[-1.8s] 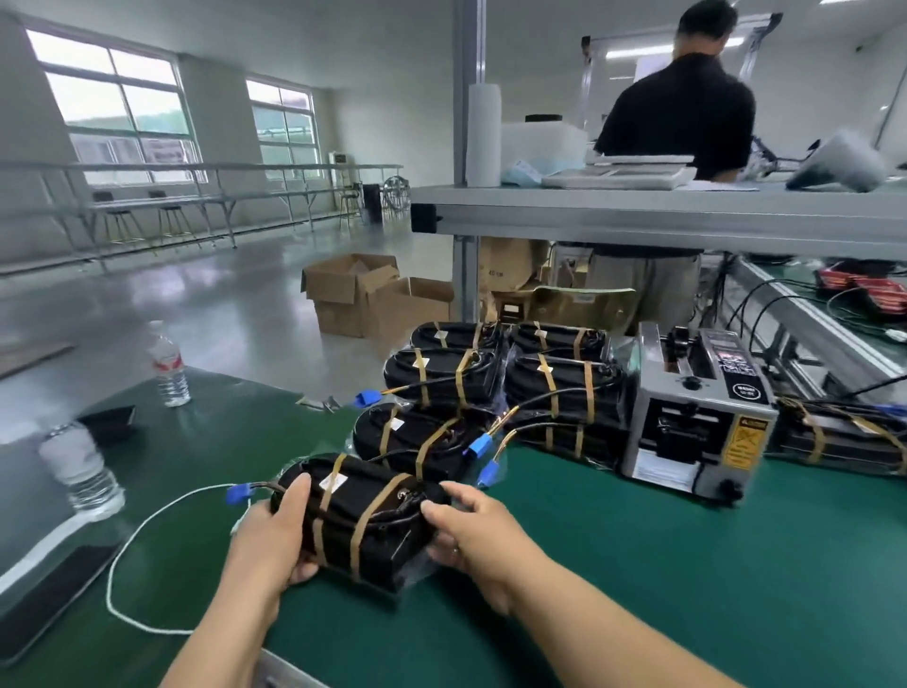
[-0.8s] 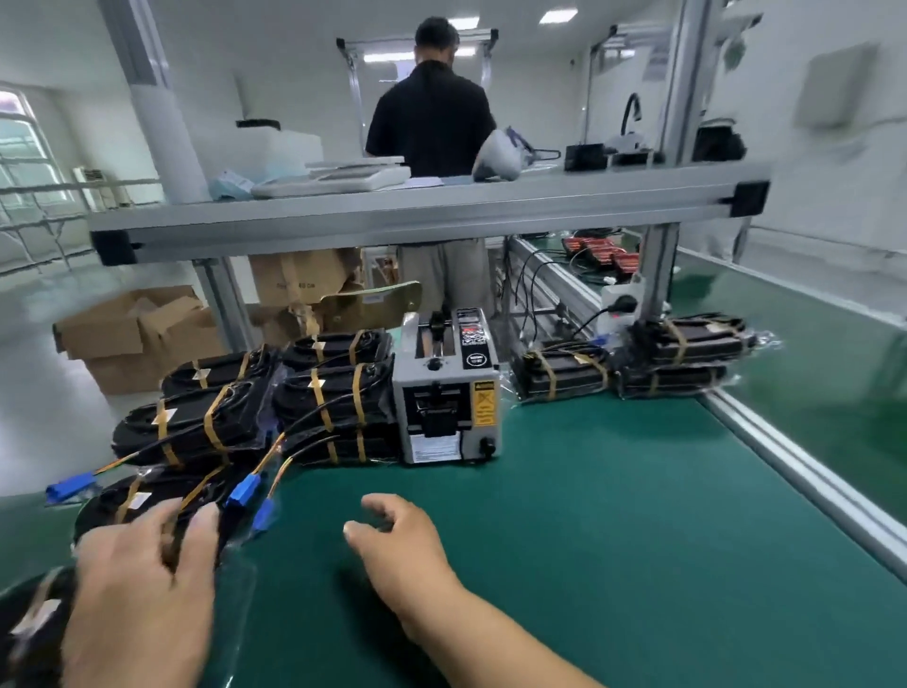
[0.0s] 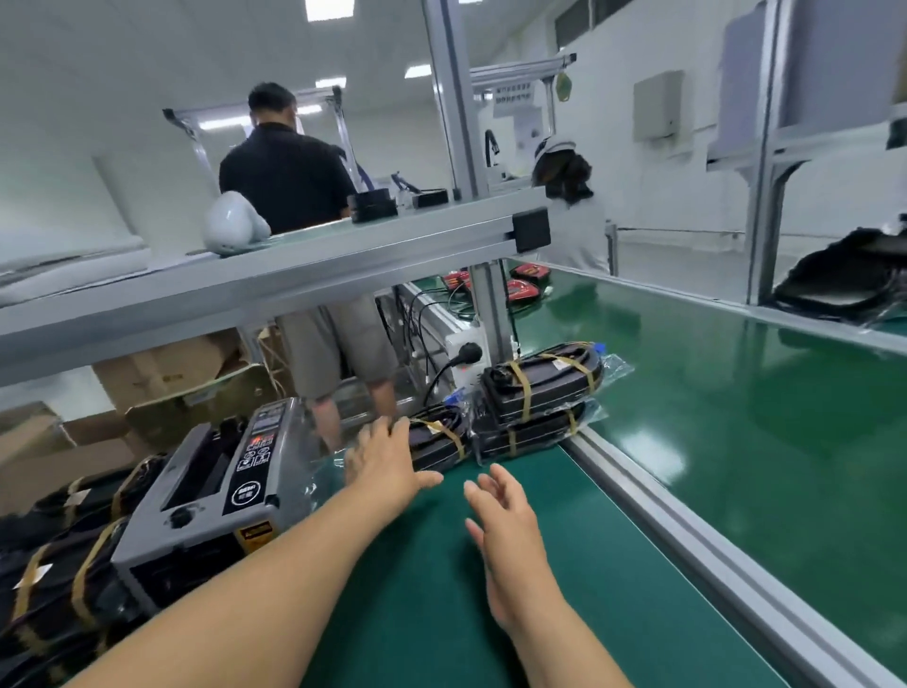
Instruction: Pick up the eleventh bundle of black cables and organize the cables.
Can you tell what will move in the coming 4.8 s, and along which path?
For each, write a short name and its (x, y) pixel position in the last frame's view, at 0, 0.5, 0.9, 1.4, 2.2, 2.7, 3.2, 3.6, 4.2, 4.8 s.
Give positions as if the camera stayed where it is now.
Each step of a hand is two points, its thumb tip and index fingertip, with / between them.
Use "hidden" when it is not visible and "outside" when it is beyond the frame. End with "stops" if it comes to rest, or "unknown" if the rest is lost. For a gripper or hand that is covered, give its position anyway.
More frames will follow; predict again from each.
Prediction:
black banded unit with cable and blue connector: (429, 441) (429, 443) (418, 526) outside outside outside outside outside outside outside
left hand: (441, 469)/(403, 413) (431, 481)/(398, 431) (435, 538)/(389, 500) outside/(250, 672) outside (157, 608)/(184, 611) (212, 563)/(203, 575) (188, 579)/(178, 584) outside outside
right hand: (462, 492)/(482, 467) (447, 459)/(473, 457) (427, 476)/(430, 492) (335, 687)/(393, 574) outside outside/(251, 662) outside/(246, 679) outside/(236, 687) outside outside

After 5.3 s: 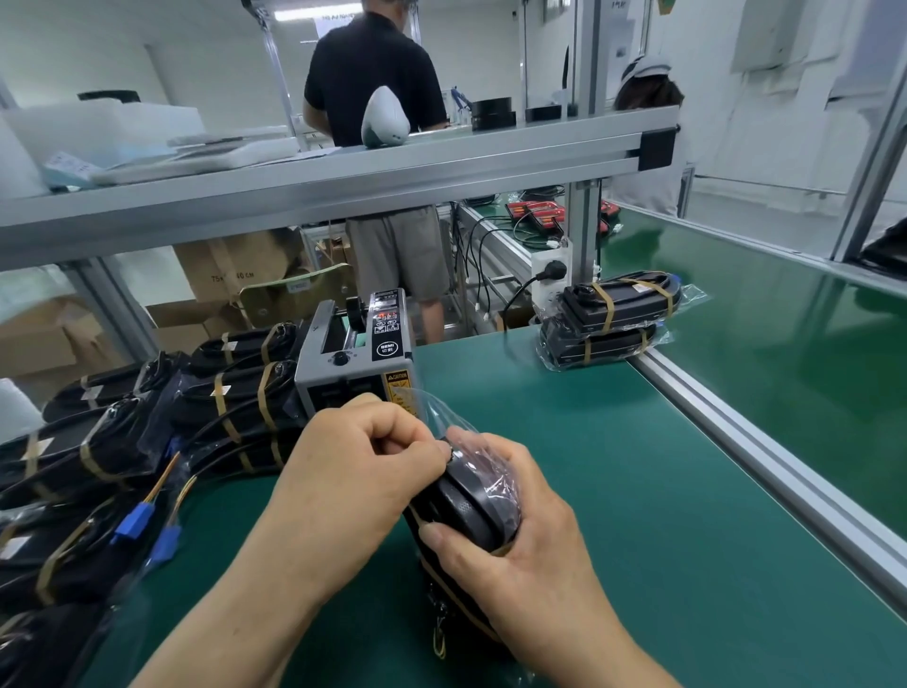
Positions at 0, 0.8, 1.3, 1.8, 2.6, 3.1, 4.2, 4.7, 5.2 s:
black banded unit with cable and blue connector: (466, 536) (460, 538) (459, 540) (452, 545) (456, 540) (449, 533) (456, 517) (465, 519) (465, 515)
left hand: (450, 443)/(439, 463) (436, 443)/(433, 461) (432, 458)/(426, 475) (428, 465)/(422, 457) (425, 492)/(432, 456) (484, 493)/(451, 411) (468, 632)/(479, 589) (342, 400)/(355, 410) (349, 398)/(346, 404)
right hand: (429, 550)/(443, 448) (421, 559)/(435, 449) (416, 561)/(433, 451) (407, 573)/(424, 455) (407, 556)/(430, 454) (420, 538)/(435, 439) (488, 542)/(484, 484) stops

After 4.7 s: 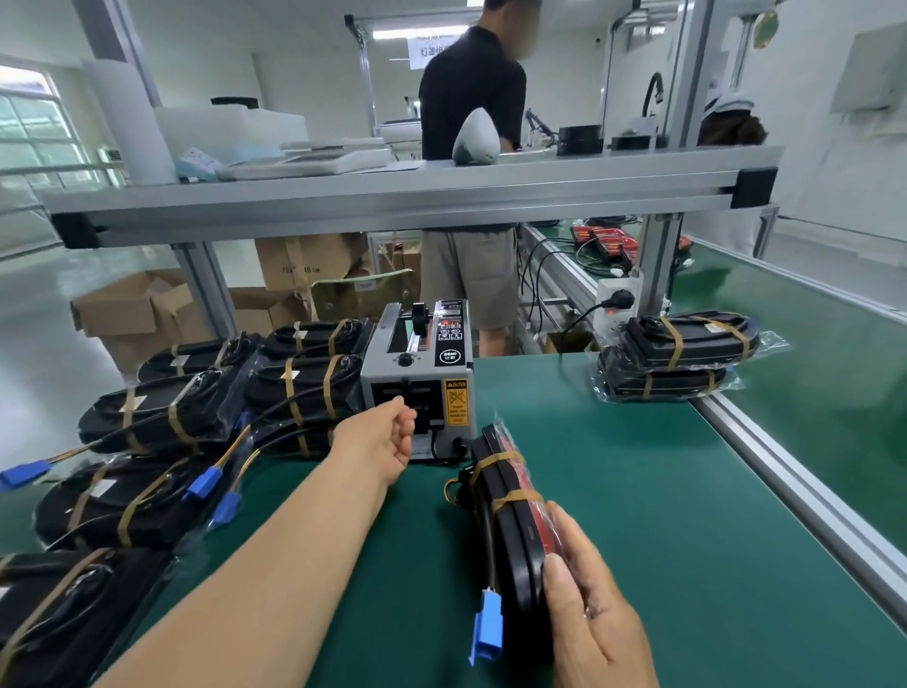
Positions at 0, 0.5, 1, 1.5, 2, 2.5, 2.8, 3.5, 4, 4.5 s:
black banded unit with cable and blue connector: (513, 536) (514, 533) (515, 537) (519, 545) (518, 546) (519, 548) (519, 554) (514, 537) stops
left hand: (400, 401)/(412, 412) (407, 399)/(403, 404) (526, 520)/(515, 536) (535, 526)/(522, 536) (529, 517)/(513, 527) (531, 519)/(511, 521) (550, 536)/(506, 521) (530, 552)/(502, 521) (525, 547)/(497, 520) (399, 415)/(407, 426)
right hand: (537, 566)/(537, 507) (531, 567)/(540, 509) (532, 571)/(537, 509) (536, 567)/(538, 508) (537, 566)/(538, 506) (537, 567)/(538, 505) (536, 567)/(537, 505) (530, 563)/(528, 513) (481, 413)/(498, 431) (502, 401)/(509, 425)

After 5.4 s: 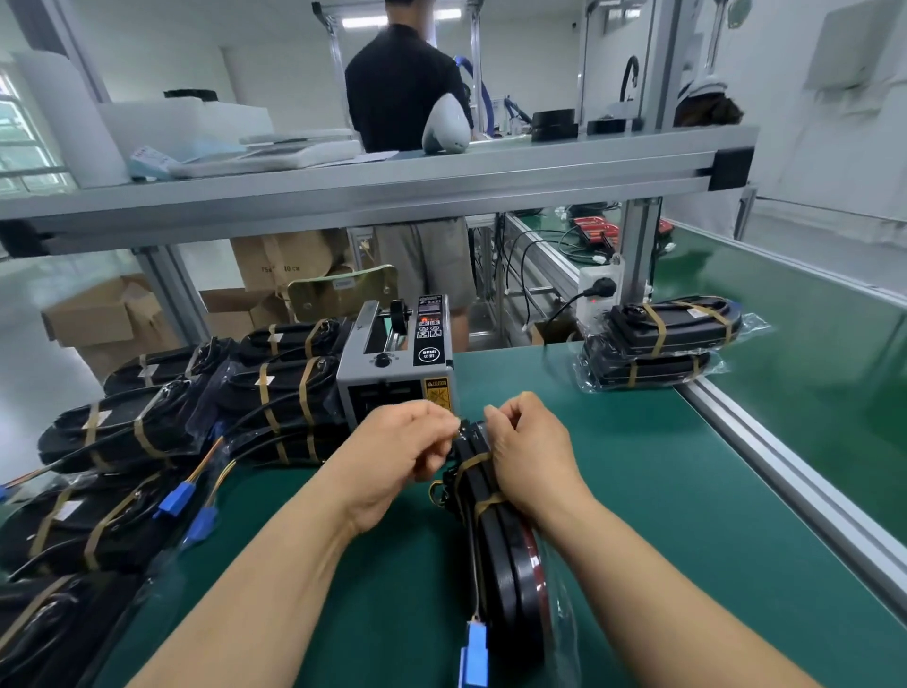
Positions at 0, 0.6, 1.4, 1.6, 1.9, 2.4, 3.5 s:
left hand: (457, 422)/(457, 436) (480, 422)/(470, 436) (473, 424)/(464, 430) (475, 417)/(477, 430) (492, 429)/(476, 437) (487, 448)/(479, 436) (428, 497)/(416, 457)
right hand: (491, 402)/(498, 429) (495, 401)/(502, 429) (493, 399)/(497, 426) (496, 400)/(501, 425) (497, 402)/(501, 428) (458, 406)/(453, 455) (619, 469)/(536, 431)

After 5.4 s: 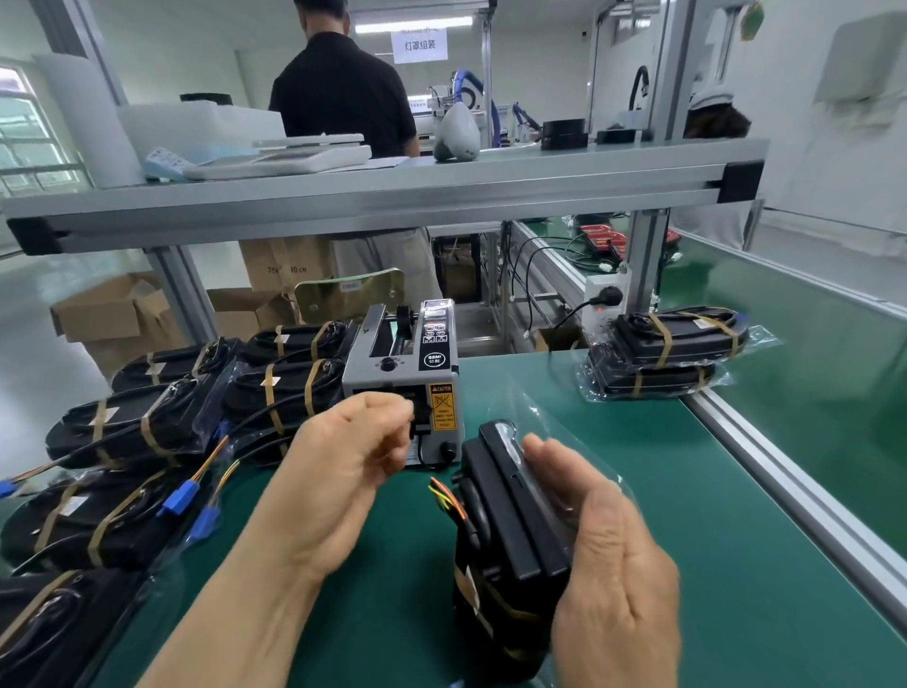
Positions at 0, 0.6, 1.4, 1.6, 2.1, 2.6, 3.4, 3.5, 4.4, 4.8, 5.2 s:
black banded unit with cable and blue connector: hidden (494, 565) (493, 567) (493, 567) (489, 567) (455, 509) (469, 556) (470, 555) (479, 552) (492, 562) (491, 577)

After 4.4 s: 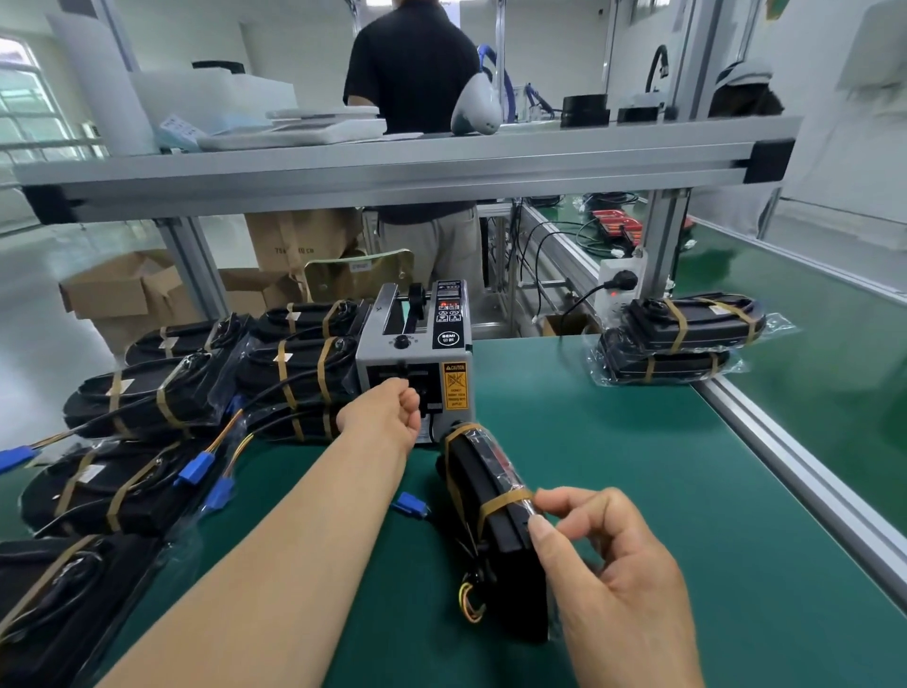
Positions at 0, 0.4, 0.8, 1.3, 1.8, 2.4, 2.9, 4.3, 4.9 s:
black banded unit with cable and blue connector: (496, 525) (508, 535) (509, 549) (506, 549) (503, 547) (506, 546) (510, 538) (503, 527) (503, 527)
left hand: (408, 382)/(406, 384) (486, 465)/(478, 481) (518, 526)/(512, 546) (519, 522)/(511, 547) (517, 533)/(505, 552) (522, 508)/(500, 506) (552, 548)/(505, 515) (400, 388)/(407, 399) (408, 384)/(411, 385)
right hand: (527, 531)/(549, 553) (528, 532)/(561, 562) (539, 529)/(558, 555) (540, 530)/(556, 555) (539, 530)/(553, 557) (536, 530)/(554, 556) (525, 467)/(544, 469) (496, 412)/(523, 435) (492, 411)/(515, 436)

